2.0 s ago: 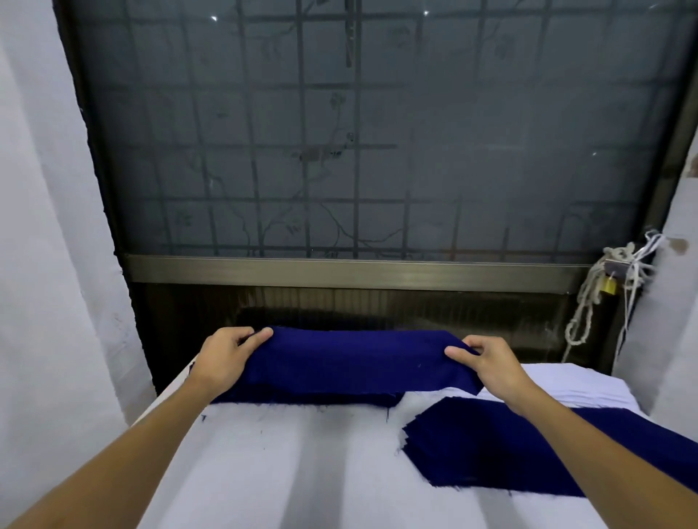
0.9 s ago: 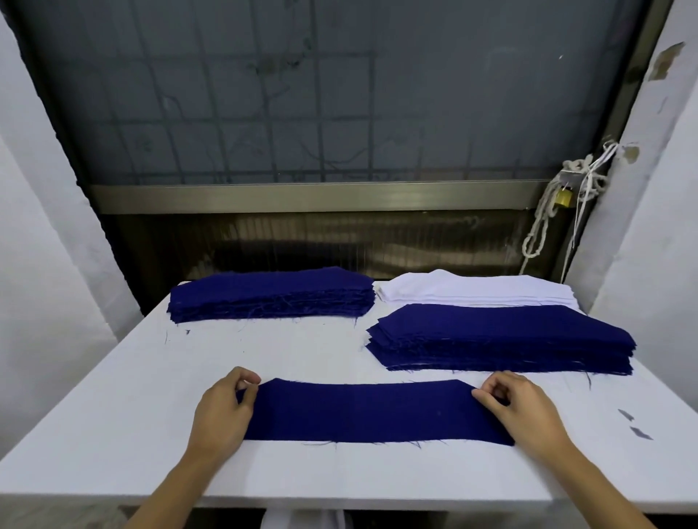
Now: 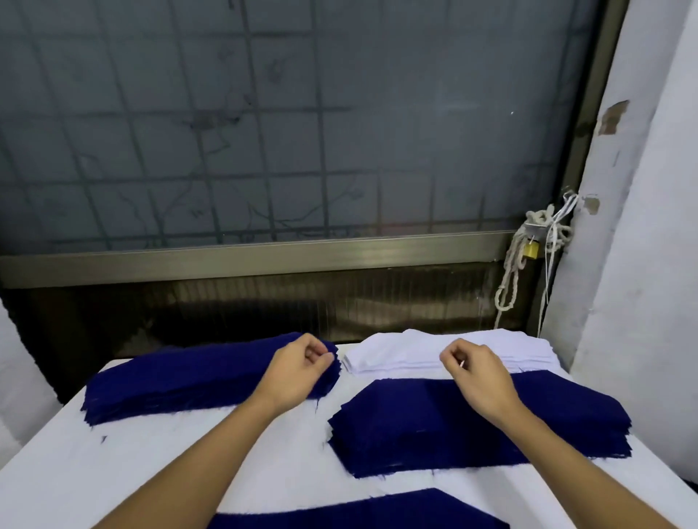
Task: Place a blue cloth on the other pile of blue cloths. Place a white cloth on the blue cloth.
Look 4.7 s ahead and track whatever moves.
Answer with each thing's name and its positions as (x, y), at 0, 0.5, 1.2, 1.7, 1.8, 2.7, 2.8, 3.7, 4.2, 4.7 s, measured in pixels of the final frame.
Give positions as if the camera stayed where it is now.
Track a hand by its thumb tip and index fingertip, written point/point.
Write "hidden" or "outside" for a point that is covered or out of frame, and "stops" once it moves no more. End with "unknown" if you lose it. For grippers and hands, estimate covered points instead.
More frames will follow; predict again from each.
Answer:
white cloth piece: (442, 345) (460, 332) (436, 332) (425, 324) (406, 314) (300, 380) (300, 398) outside outside outside
left hand: (331, 356)/(327, 355) (402, 329)/(402, 314) (383, 325)/(373, 324) (372, 302)/(371, 303) (368, 292)/(367, 298) (178, 340)/(178, 348) (170, 360)/(173, 366) (181, 520)/(160, 516) (181, 522)/(164, 514) outside/(173, 521)
right hand: (442, 355)/(440, 361) (416, 331)/(411, 318) (428, 327)/(429, 326) (418, 306)/(421, 309) (406, 301)/(408, 304) (415, 360)/(415, 367) (425, 366)/(423, 371) (456, 500)/(476, 527) (467, 503)/(464, 502) (473, 517)/(460, 509)

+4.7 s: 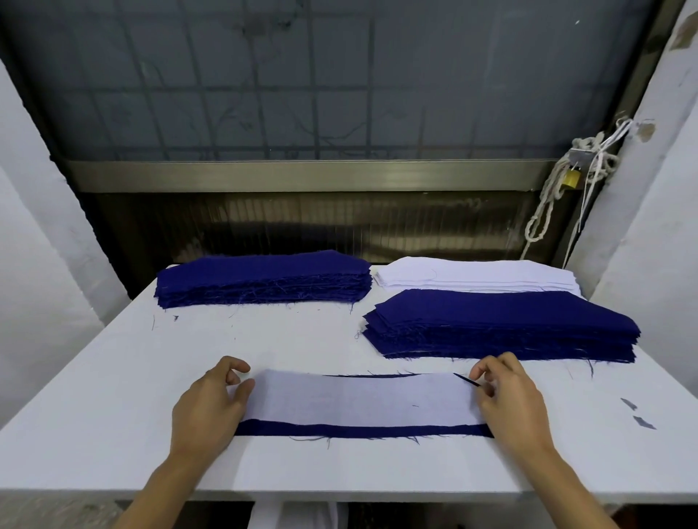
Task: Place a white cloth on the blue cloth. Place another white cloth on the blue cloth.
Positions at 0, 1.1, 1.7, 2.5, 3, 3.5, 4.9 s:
white cloth piece: (478, 272) (478, 272) (478, 272) (484, 265) (459, 256) (411, 216) (300, 339)
left hand: (247, 377)/(242, 371) (333, 288)/(335, 286) (408, 264)/(399, 262) (425, 249)/(419, 247) (409, 218)/(413, 217) (358, 164)/(363, 167) (312, 231)/(311, 236)
right hand: (485, 391)/(475, 382) (453, 285)/(448, 289) (436, 262)/(440, 257) (435, 250)/(433, 243) (447, 245)/(449, 247) (450, 230)/(451, 223) (304, 277)/(305, 262)

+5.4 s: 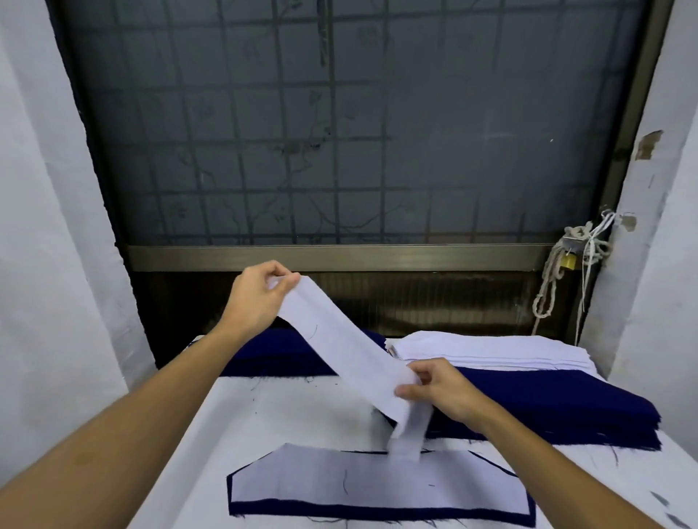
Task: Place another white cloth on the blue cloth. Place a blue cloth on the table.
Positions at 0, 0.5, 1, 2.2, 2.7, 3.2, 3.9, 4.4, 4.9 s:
white cloth piece: (358, 360) (374, 385) (382, 468) (376, 473) stops
blue cloth piece: (281, 345) (281, 345) (281, 345) (281, 345) (281, 345) (281, 345) (281, 345) (298, 347) (297, 340)
left hand: (294, 275)/(292, 286) (261, 350)/(264, 350) (266, 435)/(269, 435) (256, 460)/(264, 441) (275, 408)/(281, 400) (282, 334)/(279, 330) (287, 337)/(290, 333) (293, 340)/(295, 331) (277, 335)/(273, 329)
right hand: (396, 390)/(398, 390) (469, 386)/(467, 406) (484, 443)/(510, 475) (497, 468)/(485, 465) (460, 415)/(453, 415) (371, 336)/(366, 337) (326, 332)/(325, 318) (323, 334)/(319, 320) (347, 327)/(348, 325)

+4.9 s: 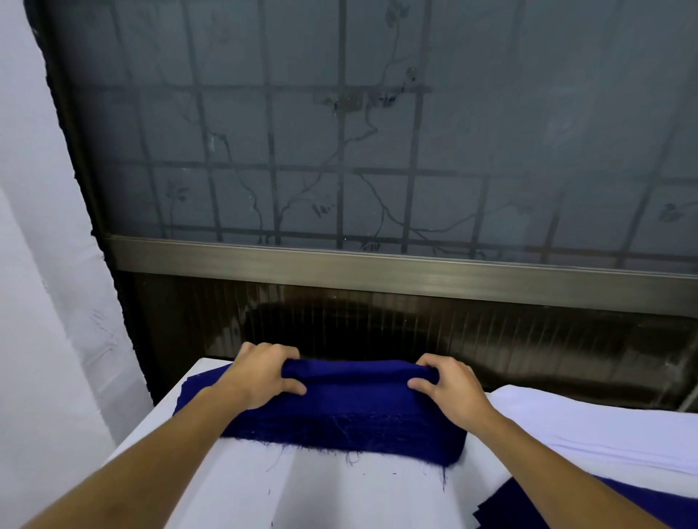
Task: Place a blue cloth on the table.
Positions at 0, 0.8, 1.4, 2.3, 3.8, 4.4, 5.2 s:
blue cloth piece: (333, 384) (333, 386) (346, 384) (485, 466) outside outside outside
left hand: (307, 382)/(301, 373) (271, 368)/(272, 360) (248, 347)/(257, 346) (279, 410)/(280, 411) outside outside outside
right hand: (409, 379)/(410, 375) (431, 367)/(427, 367) (472, 373)/(469, 376) outside/(694, 451) outside outside outside

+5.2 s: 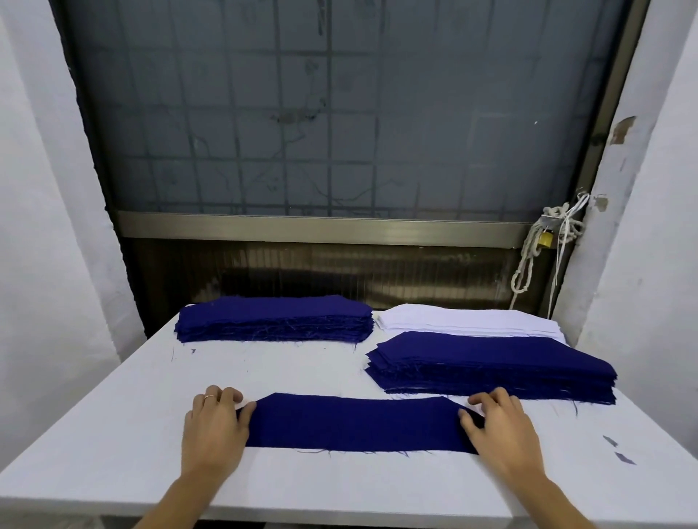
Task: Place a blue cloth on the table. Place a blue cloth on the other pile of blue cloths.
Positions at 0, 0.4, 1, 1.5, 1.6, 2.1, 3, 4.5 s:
blue cloth piece: (359, 423) (357, 424) (385, 367) (466, 346) (469, 353) (472, 360) (477, 356) (477, 356)
blue cloth piece: (275, 308) (275, 308) (275, 308) (275, 308) (275, 308) (275, 308) (275, 308) (292, 303)
left hand: (247, 402)/(240, 403) (255, 400)/(247, 413) (275, 345)/(282, 344) (376, 312)/(384, 309) (382, 318)/(389, 315) (379, 339)/(387, 340) (413, 335)/(413, 333) (292, 311)/(290, 311)
right hand: (463, 408)/(470, 401) (457, 411)/(468, 407) (497, 362)/(502, 347) (589, 337)/(576, 314) (594, 342)/(579, 320) (596, 359)/(579, 341) (498, 334)/(493, 333) (318, 305)/(318, 289)

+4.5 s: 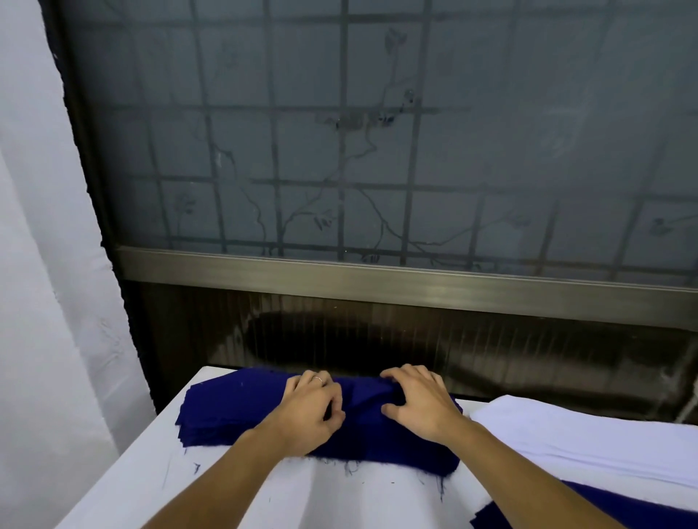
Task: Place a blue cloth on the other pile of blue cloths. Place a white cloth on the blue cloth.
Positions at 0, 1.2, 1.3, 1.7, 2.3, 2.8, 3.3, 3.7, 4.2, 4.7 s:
blue cloth piece: (344, 400) (393, 392) (409, 412) outside outside outside outside outside hidden hidden
left hand: (343, 410)/(339, 410) (266, 354)/(266, 353) (274, 357)/(271, 364) (299, 468)/(303, 487) outside outside outside (463, 444)/(462, 447) (511, 413)/(498, 428) (522, 425)/(514, 423)
right hand: (380, 401)/(380, 370) (537, 390)/(519, 383) (574, 409)/(553, 399) outside outside outside outside (672, 487)/(664, 488) (588, 424)/(592, 423) (570, 425)/(572, 418)

